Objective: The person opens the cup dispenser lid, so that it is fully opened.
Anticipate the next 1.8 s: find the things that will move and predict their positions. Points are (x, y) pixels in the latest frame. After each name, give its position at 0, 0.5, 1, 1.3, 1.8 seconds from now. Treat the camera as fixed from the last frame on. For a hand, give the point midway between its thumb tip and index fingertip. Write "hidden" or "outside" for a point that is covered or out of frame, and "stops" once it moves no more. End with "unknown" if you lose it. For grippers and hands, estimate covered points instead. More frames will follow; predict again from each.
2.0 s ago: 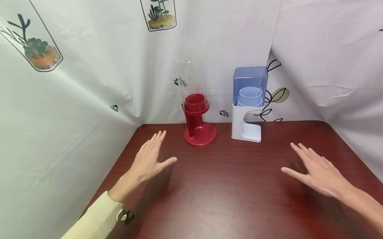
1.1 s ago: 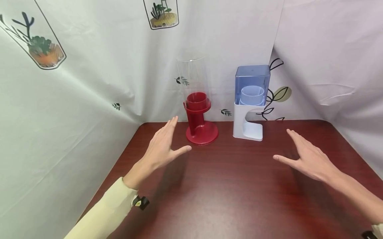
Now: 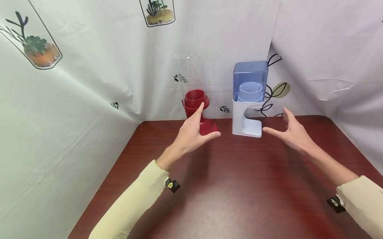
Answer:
left hand: (210, 117) (220, 106) (231, 100) (234, 100) (234, 99)
right hand: (275, 116) (269, 108) (265, 99) (263, 94) (255, 87)

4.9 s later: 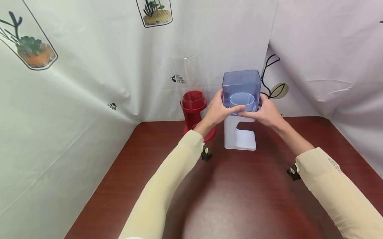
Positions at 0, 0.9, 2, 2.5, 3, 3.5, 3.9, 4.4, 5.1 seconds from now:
translucent blue dispenser lid: (241, 92) (234, 99) (222, 110) (217, 115) stops
white cup dispenser base: (239, 125) (233, 134) (223, 146) (219, 152) stops
left hand: (235, 95) (225, 106) (213, 118) (208, 124) (205, 129) (206, 134) (205, 133) (196, 113) (204, 94)
right hand: (245, 105) (237, 112) (226, 124) (225, 130) (224, 134) (222, 135) (223, 133) (222, 136) (220, 137)

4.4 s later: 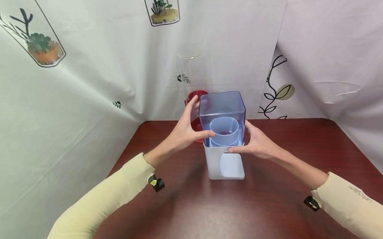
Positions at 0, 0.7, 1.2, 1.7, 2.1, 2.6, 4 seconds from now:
left hand: (203, 113) (212, 93) (216, 103) stops

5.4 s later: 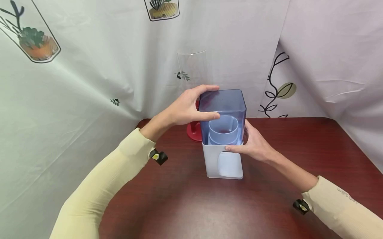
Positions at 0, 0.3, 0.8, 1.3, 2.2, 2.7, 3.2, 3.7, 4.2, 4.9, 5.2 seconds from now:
translucent blue dispenser lid: (223, 116) (223, 116) (223, 116) (222, 116) (221, 116) (221, 115) (221, 116) (221, 114) (223, 114) (219, 111) (217, 109)
left hand: (217, 101) (217, 104) (216, 101) (216, 104) (215, 103) (215, 100) (215, 103) (215, 98) (218, 100) (214, 94) (211, 92)

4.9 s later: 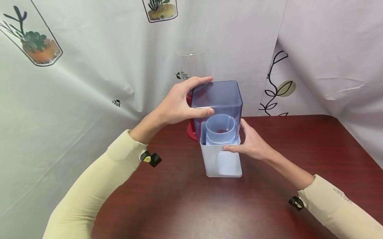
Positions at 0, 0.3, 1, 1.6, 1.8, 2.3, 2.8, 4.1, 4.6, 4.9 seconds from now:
translucent blue dispenser lid: (217, 110) (215, 108) (208, 109) (196, 110) (192, 111) (183, 112) (179, 119) (174, 140) (174, 142) (172, 143)
white cup dispenser base: (221, 151) (221, 151) (221, 151) (222, 151) (222, 151) (224, 151) (229, 151) (257, 147) (267, 146) (272, 144)
left hand: (211, 94) (208, 91) (201, 93) (187, 94) (184, 94) (174, 96) (169, 105) (166, 131) (166, 133) (165, 134)
right hand: (224, 135) (224, 134) (225, 134) (225, 134) (226, 134) (229, 134) (235, 133) (268, 131) (279, 131) (286, 130)

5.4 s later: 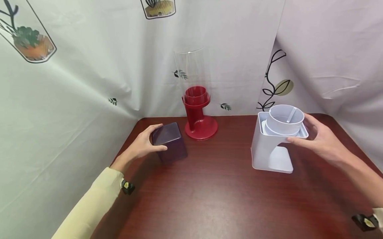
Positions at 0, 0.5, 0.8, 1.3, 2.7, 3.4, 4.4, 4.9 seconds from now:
translucent blue dispenser lid: (169, 141) (167, 139) (166, 136) (165, 132) (166, 122) (167, 119) stops
white cup dispenser base: (276, 141) (281, 137) (282, 134) (280, 126) (272, 112) (269, 109) (266, 107) (266, 107)
left hand: (161, 137) (157, 133) (155, 130) (154, 125) (156, 116) (156, 114) (156, 112) (152, 103)
right hand: (291, 127) (295, 123) (297, 120) (296, 111) (286, 96) (282, 93) (278, 91) (280, 88)

